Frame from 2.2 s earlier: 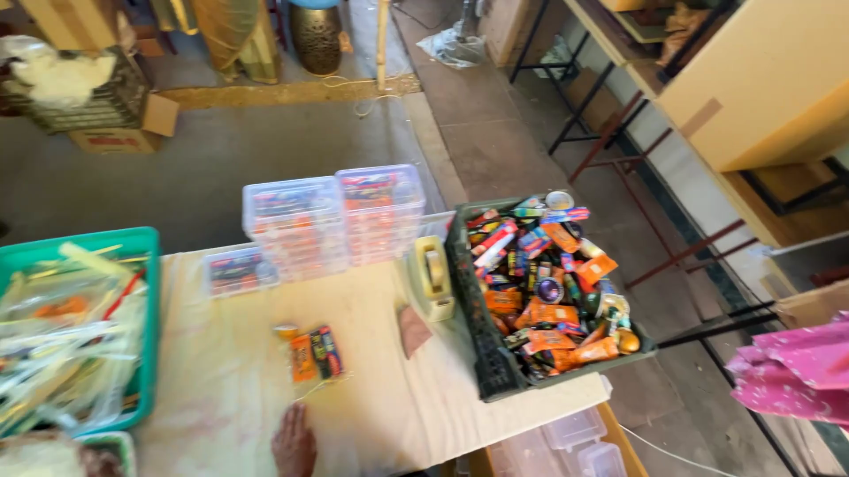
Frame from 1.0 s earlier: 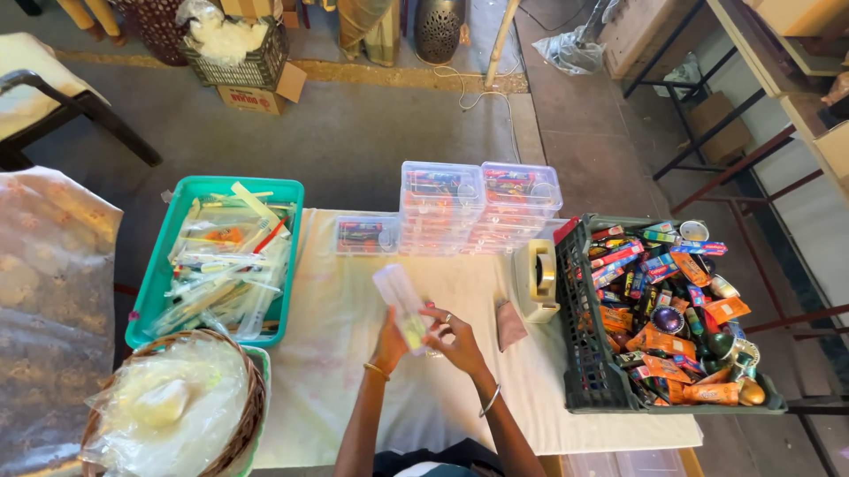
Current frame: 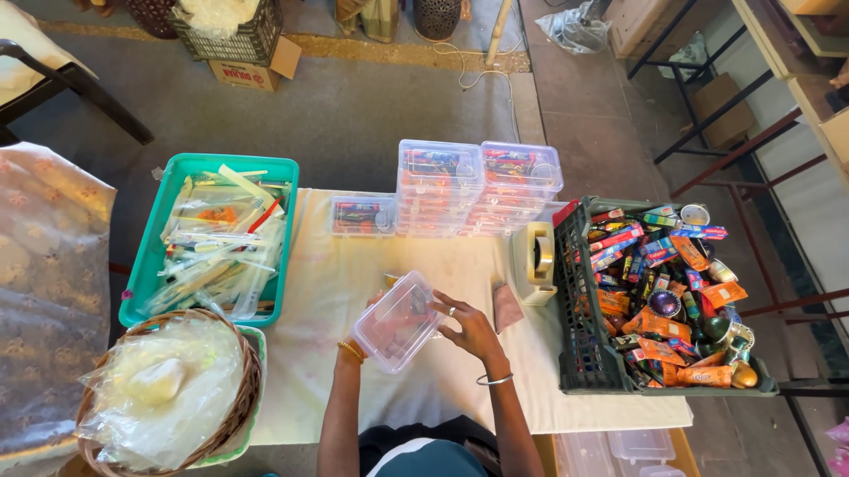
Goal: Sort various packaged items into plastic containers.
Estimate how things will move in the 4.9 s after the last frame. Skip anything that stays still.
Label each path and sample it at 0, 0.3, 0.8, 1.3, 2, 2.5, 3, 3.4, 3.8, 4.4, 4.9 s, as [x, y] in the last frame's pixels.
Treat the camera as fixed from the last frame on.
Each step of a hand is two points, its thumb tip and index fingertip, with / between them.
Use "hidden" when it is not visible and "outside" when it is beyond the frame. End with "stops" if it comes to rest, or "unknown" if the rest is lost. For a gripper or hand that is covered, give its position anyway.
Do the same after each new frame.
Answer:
clear plastic hinged container: [397, 321] [406, 328] [401, 308] [377, 336] [364, 339] [407, 303] stops
bunch of orange, black and red toiletry packs: [370, 351] [370, 351] [370, 351] [428, 310] [429, 306] [501, 300] [469, 283] [413, 312] [413, 322] stops
left hand: [378, 291]/[417, 295] [385, 307]/[411, 325] [392, 311]/[432, 326] [363, 333]/[384, 326] [347, 357]/[344, 354] [394, 323]/[367, 302] [387, 329]/[378, 314] [377, 316]/[372, 306] [399, 332]/[404, 305] [392, 338]/[400, 314] [390, 331]/[396, 313]
right hand: [438, 331]/[428, 301] [451, 309]/[457, 292] [466, 303]/[452, 318] [428, 333]/[422, 353] [430, 326]/[428, 332] [496, 306]/[498, 311] [474, 296]/[476, 293] [439, 311]/[438, 311] [433, 317]/[433, 320] [423, 328]/[427, 307] [425, 339]/[418, 310]

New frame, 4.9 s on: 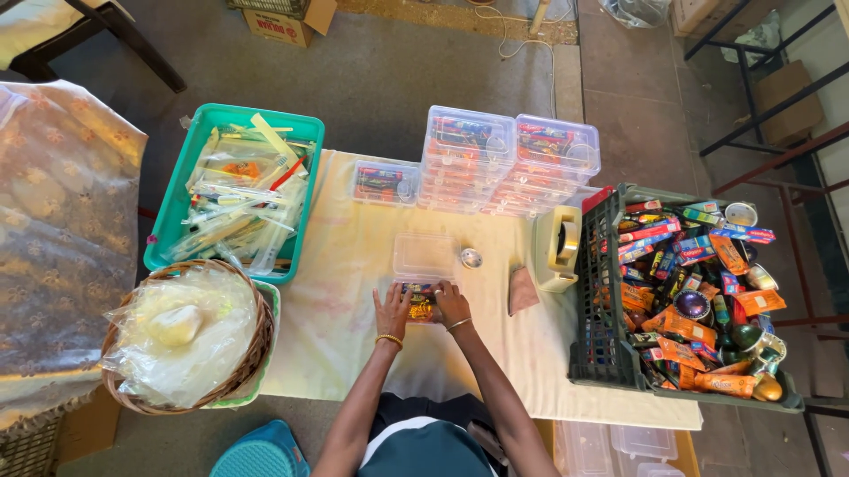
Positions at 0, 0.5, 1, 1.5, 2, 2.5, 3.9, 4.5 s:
small round gold and silver jar: [470, 257] [470, 257] [469, 260] [485, 276] [479, 290] [448, 305] stops
left hand: [402, 304]/[409, 287] [403, 305]/[409, 288] [400, 302]/[408, 284] [401, 301]/[409, 283] [405, 293]/[409, 282] [431, 322]/[440, 296] [444, 327]/[458, 312] [440, 324]/[445, 310]
right hand: [436, 316]/[432, 286] [442, 321]/[437, 288] [455, 280]/[452, 270] [472, 284]/[471, 277] [474, 288]/[494, 276] [444, 307]/[448, 298] [459, 269]/[458, 265] [458, 284]/[460, 270]

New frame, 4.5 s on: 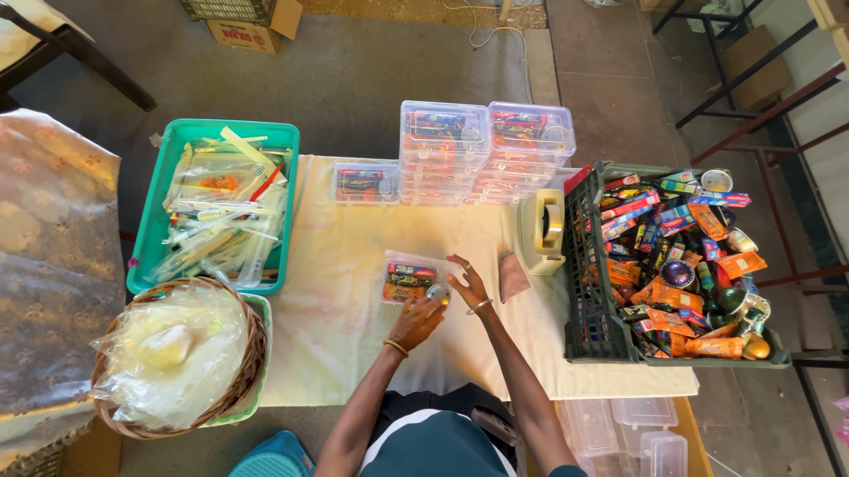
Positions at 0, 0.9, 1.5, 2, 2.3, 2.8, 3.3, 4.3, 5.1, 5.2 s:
clear plastic hinged container: [417, 280] [417, 281] [364, 239] [357, 185] [359, 181] [386, 169] stops
bunch of orange, black and red toiletry packs: [409, 282] [410, 282] [356, 239] [349, 186] [351, 181] [379, 170] stops
small round gold and silver jar: [436, 293] [438, 291] [388, 244] [379, 194] [381, 190] [407, 177] stops
left hand: [436, 312]/[439, 297] [389, 291]/[382, 286] [352, 258]/[335, 255] [338, 206]/[323, 202] [340, 203]/[324, 198] [407, 288]/[396, 265] [445, 333]/[424, 286] unknown
right hand: [450, 270]/[451, 256] [446, 295]/[453, 294] [449, 307]/[444, 309] [444, 314]/[442, 320] [443, 314]/[441, 320] [537, 292]/[543, 282] [658, 274]/[702, 264] [647, 256]/[686, 246] [473, 297]/[477, 276] [477, 292]/[488, 265]

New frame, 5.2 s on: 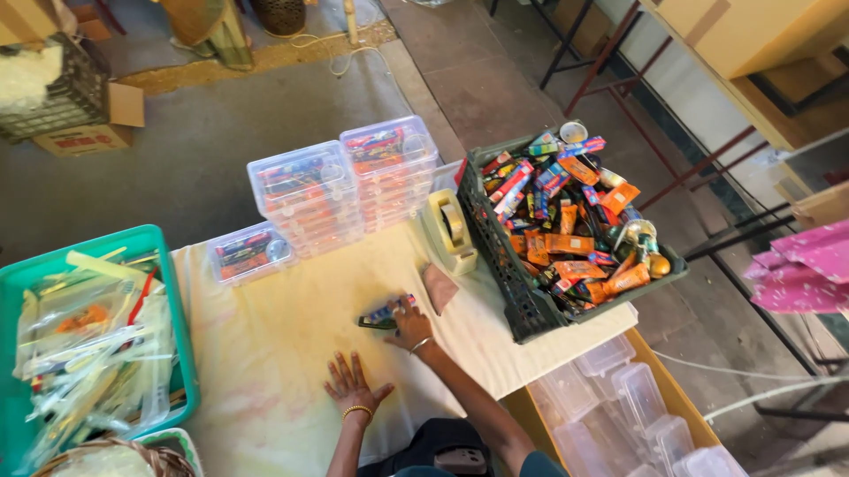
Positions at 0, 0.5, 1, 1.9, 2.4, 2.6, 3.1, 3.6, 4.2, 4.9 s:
pinkish-brown folded cloth: [438, 288] [438, 288] [438, 288] [438, 288] [433, 284] [437, 284] [429, 285] [354, 299] [376, 285] [377, 302]
blue and red toothpaste box: [385, 311] [385, 301] [385, 301] [385, 301] [351, 336] [359, 330] [396, 309] [361, 316] [368, 330] [372, 336]
small dark bottle with green label: [375, 322] [340, 336] stops
small orange tube: [536, 248] [520, 247] [442, 270] [405, 312] stops
left hand: [395, 386]/[352, 350] [390, 384]/[347, 348] [392, 377]/[349, 343] [368, 351]/[331, 324] [352, 351]/[331, 339] [366, 346]/[347, 334] [403, 328]/[388, 312] [371, 320]/[365, 312] [374, 345]/[363, 327] [367, 344]/[373, 350]
right hand: [391, 329]/[391, 300] [523, 248]/[522, 237] [459, 268]/[463, 266] [375, 313]/[367, 304] [430, 292]/[446, 269] [436, 286]/[459, 269] [441, 276]/[444, 275] [372, 303]/[367, 307] [360, 287]/[362, 294] [369, 297]/[369, 306]

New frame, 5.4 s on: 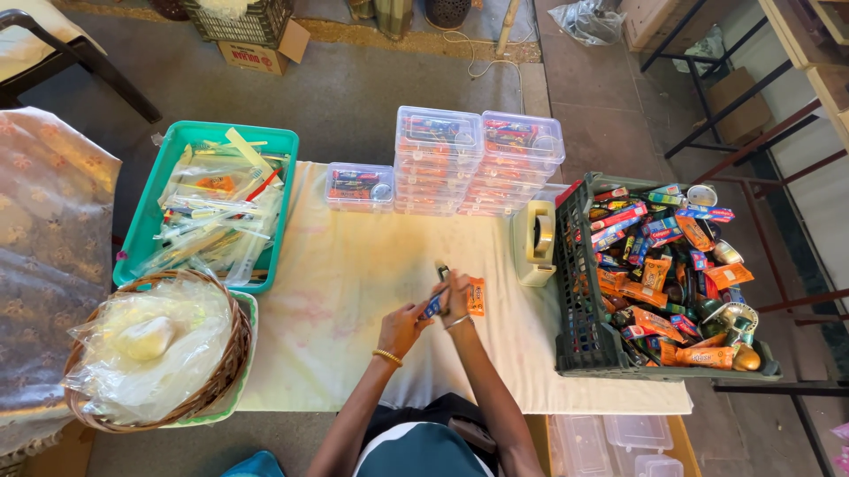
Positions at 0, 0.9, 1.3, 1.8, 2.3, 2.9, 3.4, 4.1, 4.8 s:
pinkish-brown folded cloth: [455, 284] [458, 285] [449, 292] [440, 292] [449, 291] [449, 293] [455, 296] [449, 288] [466, 294]
left hand: [432, 321]/[425, 300] [425, 311]/[437, 324] [417, 307]/[416, 307] [429, 310]/[421, 298] [429, 322]/[421, 320] [423, 309]/[432, 330] [421, 314]/[417, 328] [433, 317]/[423, 317] [424, 316]/[421, 327]
right hand: [455, 270]/[446, 277] [452, 273]/[449, 277] [442, 280]/[442, 283] [470, 281]/[433, 275] [462, 278]/[445, 280] [450, 279]/[445, 288] [447, 284]/[446, 290] [444, 275]/[437, 280] [457, 277]/[458, 282]

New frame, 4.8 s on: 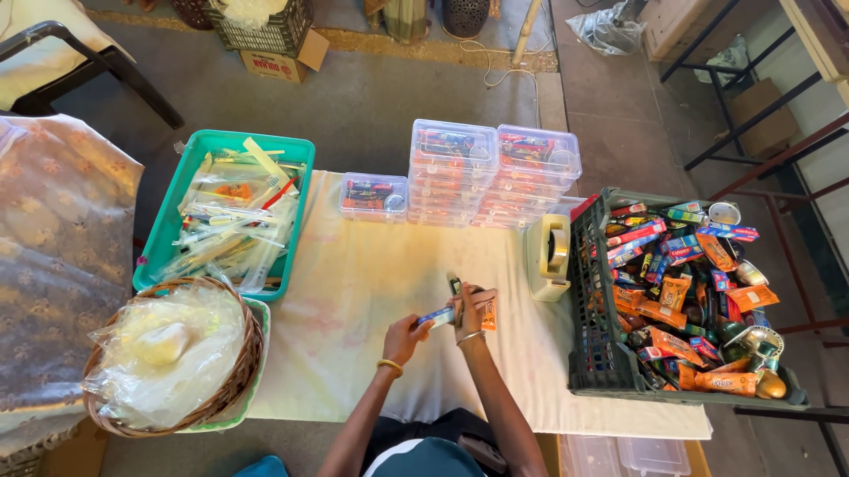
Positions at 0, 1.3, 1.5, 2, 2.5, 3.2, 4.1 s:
pinkish-brown folded cloth: [475, 299] [474, 298] [468, 300] [464, 304] [432, 310] stops
blue and red toothpaste box: [435, 318] [445, 323] [440, 321] [440, 323] [420, 308] [418, 306] [409, 300]
left hand: [433, 320]/[429, 332] [436, 330]/[433, 342] [427, 318]/[437, 337] [429, 322]/[439, 340] [421, 292]/[421, 281] [422, 299]/[424, 288] [410, 293]/[414, 304]
right hand: [466, 282]/[467, 287] [467, 284]/[459, 292] [467, 286]/[459, 291] [461, 288]/[456, 294] [419, 319]/[422, 319] [420, 319]/[436, 309] [419, 316]/[433, 301]

